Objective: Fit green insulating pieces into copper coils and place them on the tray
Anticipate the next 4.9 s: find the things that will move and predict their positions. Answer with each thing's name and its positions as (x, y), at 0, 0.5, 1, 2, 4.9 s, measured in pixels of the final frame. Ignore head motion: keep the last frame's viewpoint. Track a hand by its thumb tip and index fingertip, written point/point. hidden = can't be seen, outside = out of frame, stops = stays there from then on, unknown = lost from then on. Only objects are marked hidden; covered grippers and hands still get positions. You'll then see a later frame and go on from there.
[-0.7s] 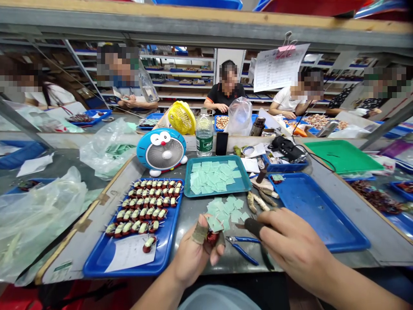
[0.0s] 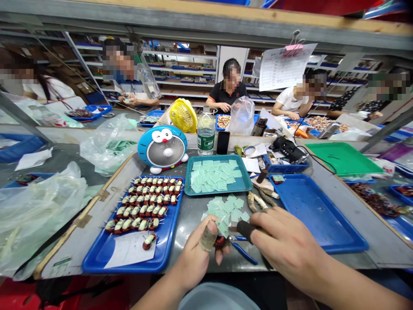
copper coil with green insert: (220, 242) (218, 236) (209, 236) (212, 235) (283, 178)
left hand: (214, 223)/(226, 238) (222, 233)/(226, 242) (200, 213)/(217, 229) (202, 215)/(217, 226) (116, 253)/(114, 246)
right hand: (256, 237)/(257, 248) (257, 247)/(258, 252) (265, 225)/(268, 236) (265, 210)/(270, 218) (218, 260)/(218, 248)

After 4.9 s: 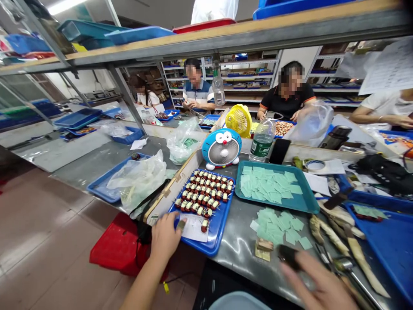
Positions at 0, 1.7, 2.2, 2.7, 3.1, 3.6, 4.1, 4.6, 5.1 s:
white paper slip: (192, 227) hidden hidden (279, 208) (271, 214) (268, 210) (276, 215) stops
paper sheets with pink binder clip: (389, 69) (389, 69) (376, 55) (259, 204) (255, 214) (249, 214) (251, 218) stops
right hand: (282, 268)/(280, 256) (289, 203)/(284, 201) outside (273, 198)/(269, 191) (278, 209)/(276, 208) (272, 218)/(267, 215) (274, 218)/(271, 213) stops

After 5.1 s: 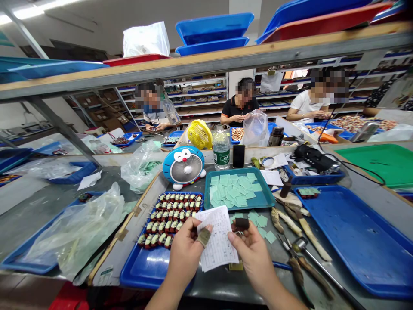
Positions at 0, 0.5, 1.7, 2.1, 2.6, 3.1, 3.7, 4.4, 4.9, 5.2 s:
white paper slip: (216, 238) (218, 242) (216, 240) (222, 242) (222, 244) (221, 239) (224, 238) (230, 238) stops
paper sheets with pink binder clip: (216, 238) (218, 242) (217, 240) (223, 242) (223, 244) (222, 239) (225, 238) (231, 238) stops
left hand: (209, 229)/(203, 234) (215, 233)/(209, 216) (218, 231)/(217, 224) (225, 234)/(224, 225) (226, 235)/(224, 225) (220, 236)/(221, 224) (223, 240)/(224, 229) (226, 246)/(230, 235) stops
right hand: (230, 233)/(232, 226) (232, 235)/(234, 226) (243, 224)/(239, 212) (245, 223)/(240, 216) (240, 231)/(234, 223) (235, 223)/(234, 215) (235, 216)/(239, 217) (237, 216)/(240, 212) stops

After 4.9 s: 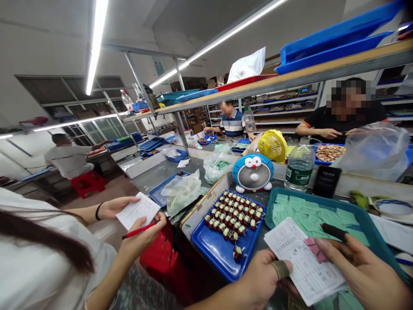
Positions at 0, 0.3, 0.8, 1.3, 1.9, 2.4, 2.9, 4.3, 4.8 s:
white paper slip: (304, 261) (304, 261) (298, 250) (305, 248) (302, 230) (306, 230) (307, 221) hidden hidden
paper sheets with pink binder clip: (305, 261) (305, 261) (297, 250) (304, 249) (301, 230) (307, 231) (307, 222) outside outside
left hand: (299, 265)/(302, 260) (299, 265)/(303, 261) (289, 248)/(297, 254) (295, 251)/(299, 258) (297, 244)/(295, 241) (282, 221)/(292, 228) (290, 218)/(288, 214) unknown
right hand: (318, 242)/(319, 241) (317, 243)/(318, 239) (321, 232)/(319, 230) (324, 227)/(324, 226) (310, 210)/(310, 202) (319, 199)/(308, 194) (313, 192)/(304, 186) outside unknown

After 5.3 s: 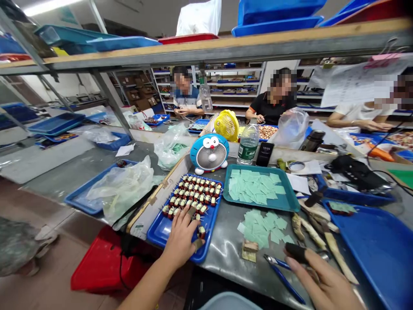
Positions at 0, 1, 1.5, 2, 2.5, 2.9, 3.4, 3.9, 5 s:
copper coil with cream top: (201, 232) (250, 261) (235, 238) (226, 235) (228, 234) (236, 234) (238, 227) (245, 224) (245, 238)
pliers with brown taped handles: hidden (318, 264) (318, 264) (318, 264) (318, 264) (318, 264) (314, 270) (312, 265) (270, 254)
blue-handled cutters: (283, 272) (283, 272) (283, 272) (283, 272) (283, 272) (285, 256) (286, 247) stops
right hand: (290, 267)/(286, 256) (250, 282)/(243, 262) (288, 275)/(288, 264) (256, 244)/(253, 242) (309, 273)/(311, 266) (284, 267)/(286, 261) (314, 286)/(315, 266) (336, 274)/(306, 252) (273, 268)/(274, 268)

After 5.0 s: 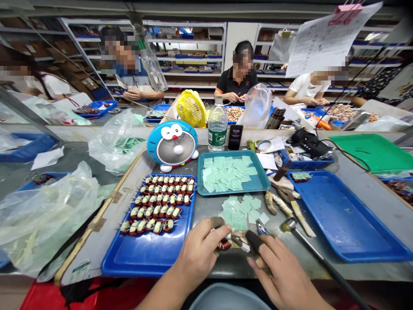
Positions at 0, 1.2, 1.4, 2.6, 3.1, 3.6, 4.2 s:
copper coil with cream top: (224, 243) (221, 241) (223, 242) (220, 251) (216, 257) (211, 252) (220, 251)
pliers with brown taped handles: (250, 250) (252, 263) (252, 262) (252, 251) (250, 249) (246, 254) (250, 247)
left hand: (213, 239)/(230, 227) (215, 241)/(225, 227) (216, 241)/(226, 228) (207, 235)/(229, 254) (209, 255)/(223, 261) (203, 256)/(223, 255) (214, 257)/(232, 259)
right hand: (254, 261)/(256, 262) (250, 282)/(245, 260) (250, 278)/(246, 260) (254, 263)/(257, 264) (255, 266)/(262, 267) (245, 263)/(251, 265) (258, 250)/(255, 253)

